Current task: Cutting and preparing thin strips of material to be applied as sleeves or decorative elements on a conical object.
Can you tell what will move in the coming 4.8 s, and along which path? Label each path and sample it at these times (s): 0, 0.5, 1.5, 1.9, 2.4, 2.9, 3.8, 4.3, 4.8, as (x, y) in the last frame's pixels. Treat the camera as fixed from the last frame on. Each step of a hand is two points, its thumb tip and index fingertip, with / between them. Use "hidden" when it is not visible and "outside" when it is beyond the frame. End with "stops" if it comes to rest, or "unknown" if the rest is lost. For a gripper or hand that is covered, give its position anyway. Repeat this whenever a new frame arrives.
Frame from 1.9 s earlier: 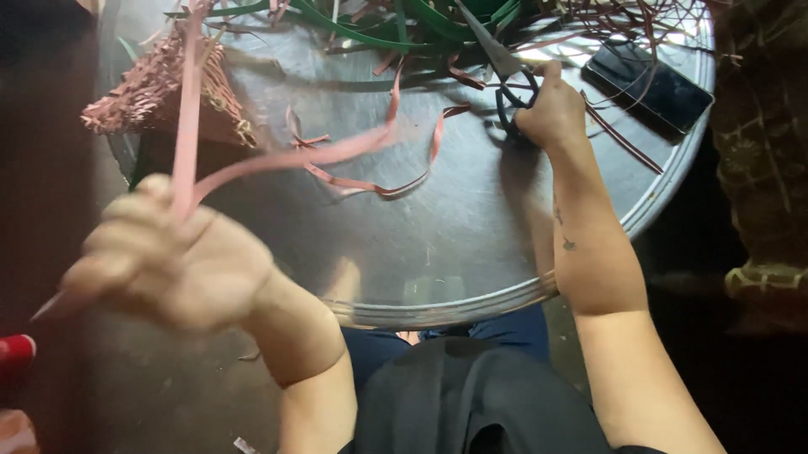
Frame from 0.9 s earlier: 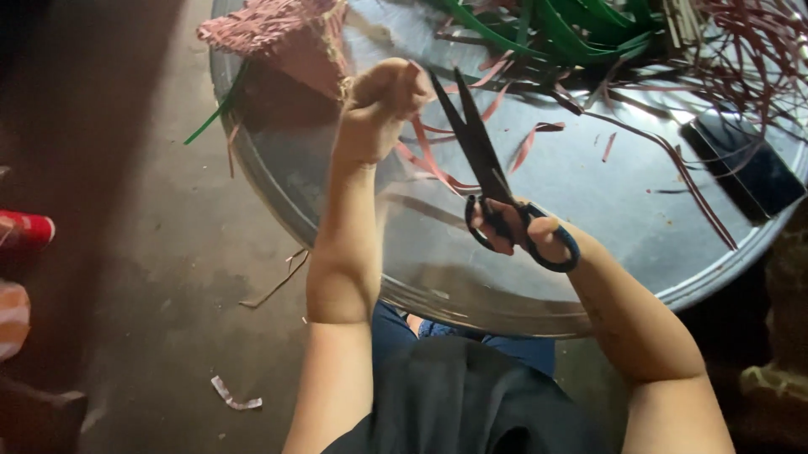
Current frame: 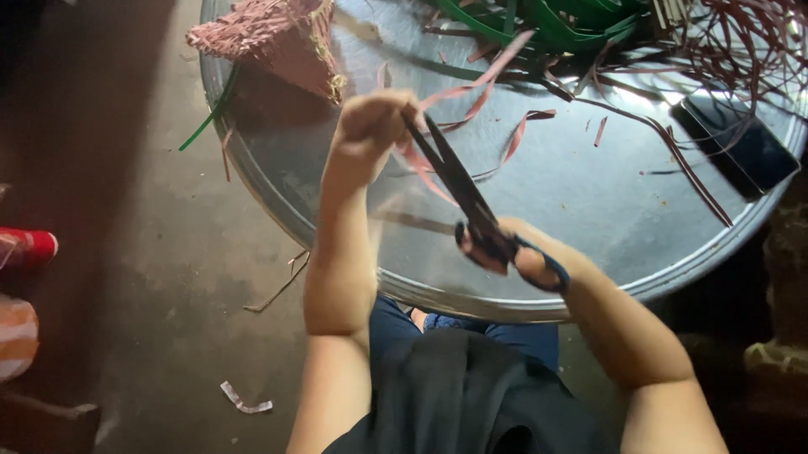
black-handled scissors: (480, 214) (505, 317) (501, 316) (492, 313) (492, 317) (567, 314) (686, 234) (695, 225) (700, 224)
thin pink strip: (427, 103) (460, 201) (479, 216) (481, 216) (483, 214) (452, 242) (488, 160) (522, 173) (522, 173)
left hand: (403, 118)/(413, 116) (441, 234)/(454, 243) (465, 264)/(481, 264) (461, 264)/(478, 262) (463, 265)/(479, 264) (451, 232)/(461, 230) (446, 69)/(482, 100) outside outside
right hand: (527, 265)/(465, 256) (556, 372)/(483, 347) (543, 354)/(479, 333) (522, 348)/(472, 331) (515, 355)/(476, 346) (539, 329)/(528, 345) (647, 260)/(615, 252) (643, 251)/(615, 248) (639, 252)/(615, 248)

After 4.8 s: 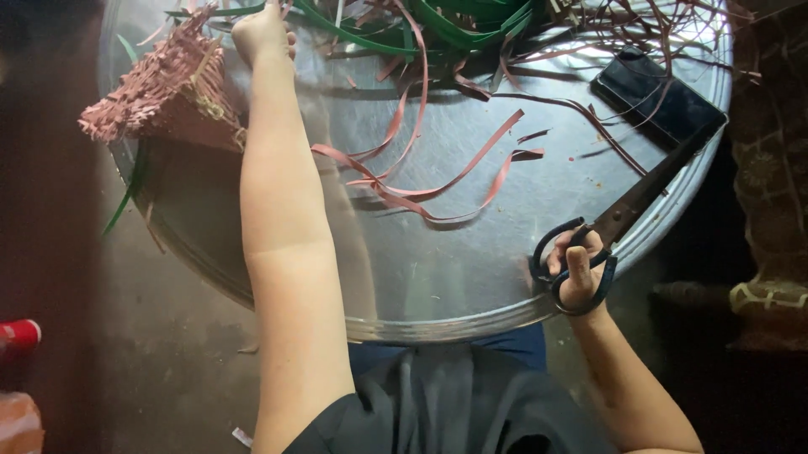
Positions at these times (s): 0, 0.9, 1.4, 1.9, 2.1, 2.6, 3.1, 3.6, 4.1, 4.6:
black-handled scissors: (619, 219) (612, 219) (615, 220) (562, 182) (565, 178) (557, 181) (546, 197) stops
thin pink strip: hidden (280, 58) (340, 170) (357, 222) (344, 222) (336, 198) (326, 193) (320, 192) (325, 199) (364, 214)
left hand: outside/(279, 21) (284, 88)/(257, 86) (372, 284)/(368, 283) (419, 400)/(426, 406) (401, 383)/(413, 384) (394, 318)/(406, 311) (378, 311)/(386, 304) (382, 316)/(382, 308) (391, 347)/(378, 349) (389, 242)/(397, 237)
right hand: (572, 253)/(555, 248) (575, 246)/(556, 242) (581, 235)/(560, 240) (537, 223)/(569, 212) (550, 220)/(589, 207) (560, 219)/(586, 207) outside (410, 382)/(388, 375) (370, 314)/(342, 312) (417, 373)/(405, 377)

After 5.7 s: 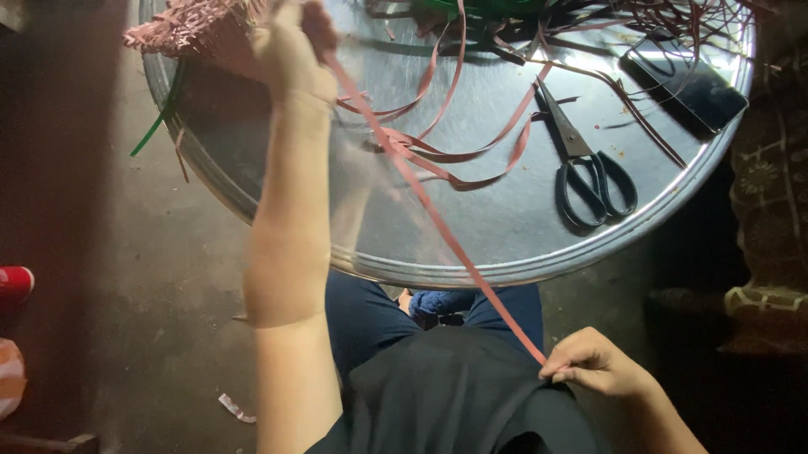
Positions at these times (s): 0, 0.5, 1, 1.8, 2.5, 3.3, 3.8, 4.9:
thin pink strip: (423, 199) (441, 285) (494, 301) (452, 323) (543, 215) (400, 219) (413, 232) (407, 240)
left hand: outside/(307, 3) (465, 184)/(480, 183) (477, 242)/(497, 234) (480, 245)/(484, 285) (467, 259)/(478, 260) (326, 164)/(334, 147) (354, 161)/(338, 123) (331, 142)/(354, 133)
right hand: (553, 375)/(543, 378) (578, 301)/(568, 285) (482, 230)/(487, 225) (492, 264)/(482, 228) (744, 211)/(736, 166) (499, 318)/(493, 319) (479, 319)/(473, 321) (477, 320)/(468, 319)

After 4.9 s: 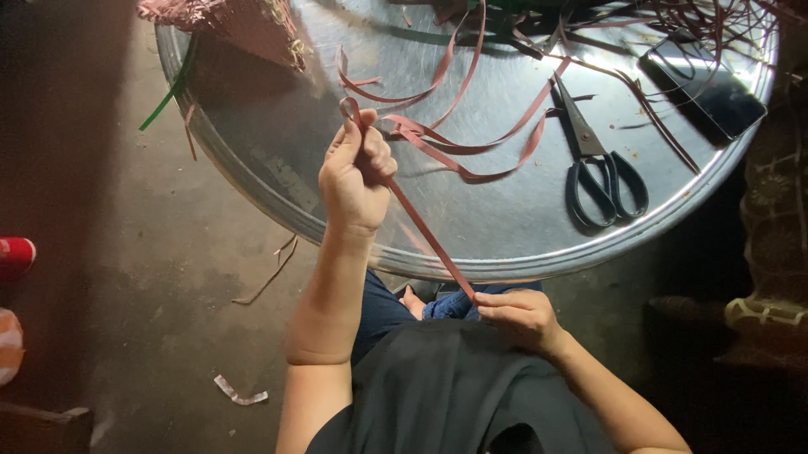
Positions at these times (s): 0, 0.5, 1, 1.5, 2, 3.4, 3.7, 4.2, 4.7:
black-handled scissors: (590, 145) (590, 145) (593, 142) (558, 233) (517, 273) (566, 267) (627, 172) (645, 174) (614, 159)
thin pink strip: (419, 224) (368, 200) (468, 167) (459, 165) (465, 184) (356, 206) (575, 231) (469, 117) (465, 95)
left hand: (348, 120)/(372, 112) (316, 113)/(338, 126) (467, 162)/(475, 179) (451, 164)/(466, 176) (459, 182)/(472, 192) (487, 206)/(502, 206) (555, 200)/(554, 212) (522, 160)/(509, 171) outside
right hand: (484, 310)/(475, 309) (587, 244)/(589, 238) (611, 198)/(625, 156) (561, 262)/(539, 260) (576, 319)/(498, 297) (582, 317)/(534, 290) (575, 204)/(616, 197) (593, 190)/(622, 186) (575, 195)/(602, 194)

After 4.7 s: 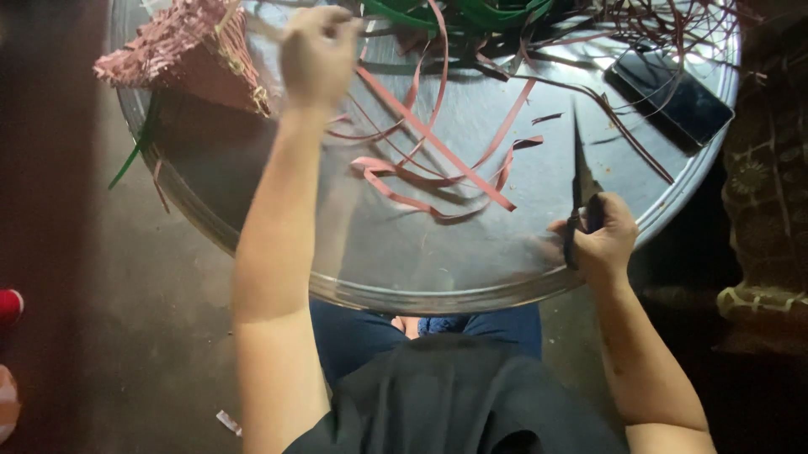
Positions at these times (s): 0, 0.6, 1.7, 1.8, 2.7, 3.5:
black-handled scissors: (585, 187) (581, 189) (553, 169) stops
long thin pink strip: hidden hidden (266, 3) (309, 22) (435, 167) (476, 223)
left hand: (357, 21)/(353, 18) (333, 14)/(340, 2) (251, 10)/(283, 18) (282, 50)/(318, 58) (445, 187)/(462, 191) (367, 70)/(389, 68)
right hand: (551, 221)/(578, 217) (550, 221)/(581, 212) (541, 204)/(580, 182) (545, 203)/(582, 194) (455, 250)/(462, 207) (632, 404)/(613, 384)

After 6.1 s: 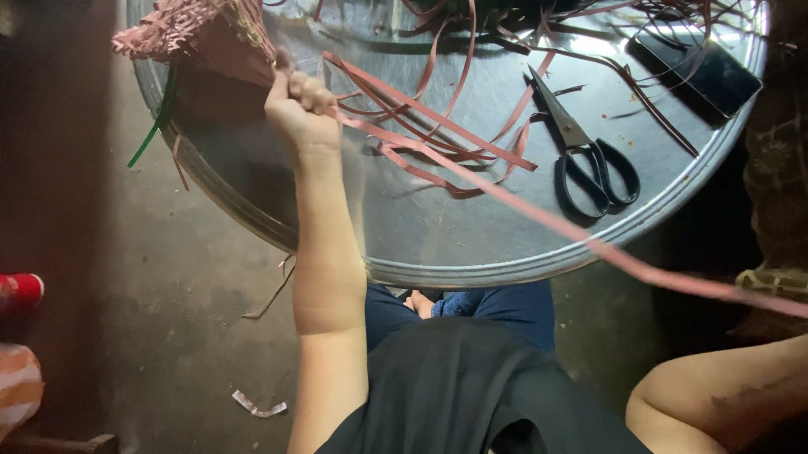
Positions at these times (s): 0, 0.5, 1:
long thin pink strip: (555, 224) (586, 153) (590, 159)
left hand: (282, 66)/(285, 44) (473, 121)/(494, 107) (484, 141)/(506, 127)

